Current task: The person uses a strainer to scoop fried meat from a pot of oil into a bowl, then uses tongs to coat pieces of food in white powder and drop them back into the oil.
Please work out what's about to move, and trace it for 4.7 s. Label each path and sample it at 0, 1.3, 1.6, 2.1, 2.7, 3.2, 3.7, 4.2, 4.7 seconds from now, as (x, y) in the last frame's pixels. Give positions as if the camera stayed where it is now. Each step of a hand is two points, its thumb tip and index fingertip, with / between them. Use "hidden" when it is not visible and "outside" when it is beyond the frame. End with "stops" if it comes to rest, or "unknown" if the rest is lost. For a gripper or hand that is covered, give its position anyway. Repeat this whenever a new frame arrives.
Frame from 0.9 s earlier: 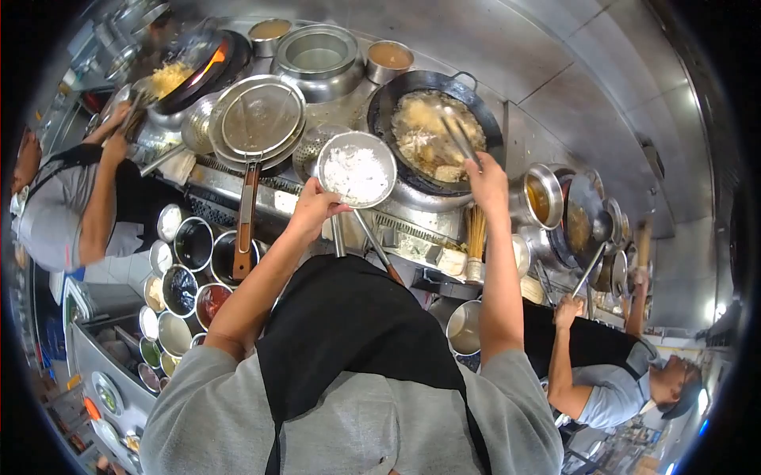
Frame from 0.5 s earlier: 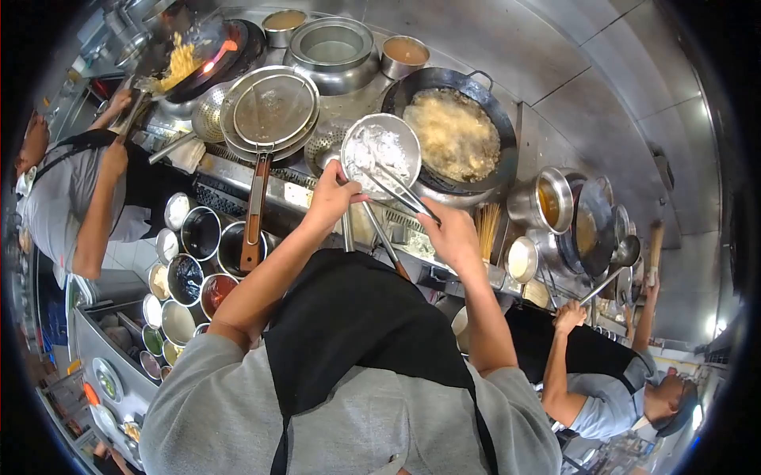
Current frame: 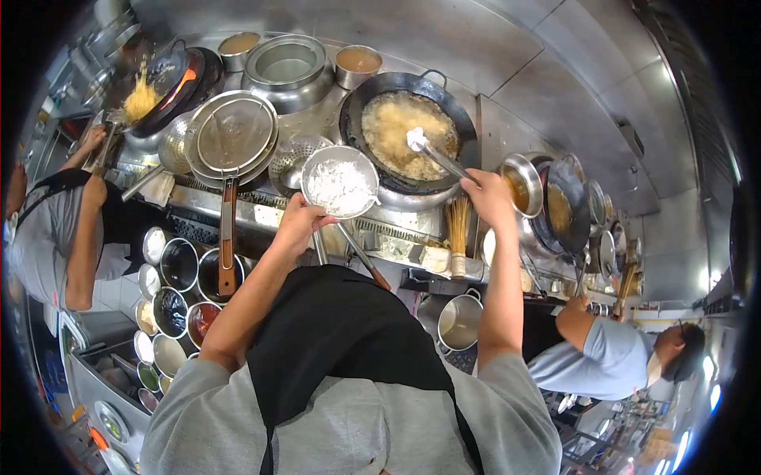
small metal bowl of white powder: (340, 182) (337, 189) (343, 206) (343, 250) (356, 197) (334, 164) (326, 167) (348, 157) (352, 150)
metal tongs: (447, 163) (444, 143) (423, 195) (465, 207) (442, 193) (427, 158) (438, 109) (403, 175) (451, 131)
left hand: (322, 207)/(318, 199) (324, 218)/(315, 211) (339, 240)/(326, 233) (345, 287)/(331, 280) (344, 234)/(334, 226) (322, 193)/(312, 186) (311, 197)/(303, 185) (331, 189)/(320, 183) (338, 180)/(327, 174)
right hand: (466, 182)/(470, 172) (461, 165)/(471, 155) (450, 220)/(452, 199) (495, 233)/(492, 215) (467, 222)/(470, 201) (460, 190)/(461, 175) (455, 139)/(464, 130) (431, 199)/(433, 184) (466, 155)/(473, 149)

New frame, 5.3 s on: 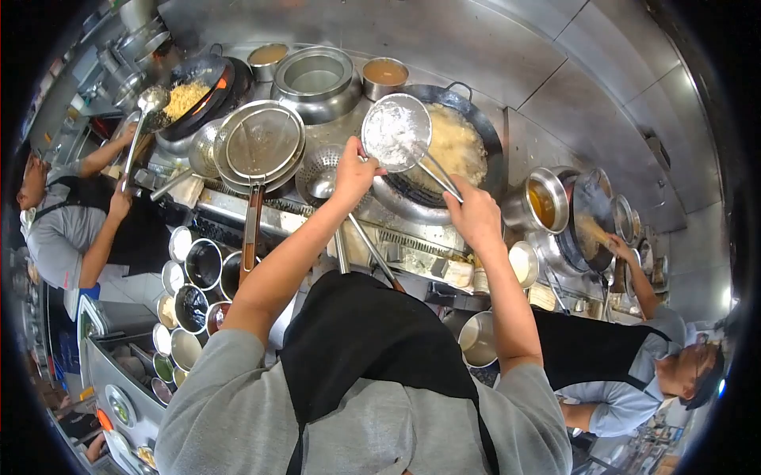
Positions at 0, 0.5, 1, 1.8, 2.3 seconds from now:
small metal bowl of white powder: (396, 132) (402, 123) (392, 113) (400, 120) (373, 116)
metal tongs: (435, 173) (439, 157) (458, 130) (427, 162) (480, 135)
left hand: (376, 162)/(364, 154) (380, 150)/(370, 141) (376, 139)/(365, 131) (377, 147)/(366, 140) (359, 144)/(347, 138)
right hand: (448, 194)/(453, 180) (459, 182)/(463, 171) (471, 155)/(478, 145) (446, 184)/(450, 172) (486, 159)/(495, 155)

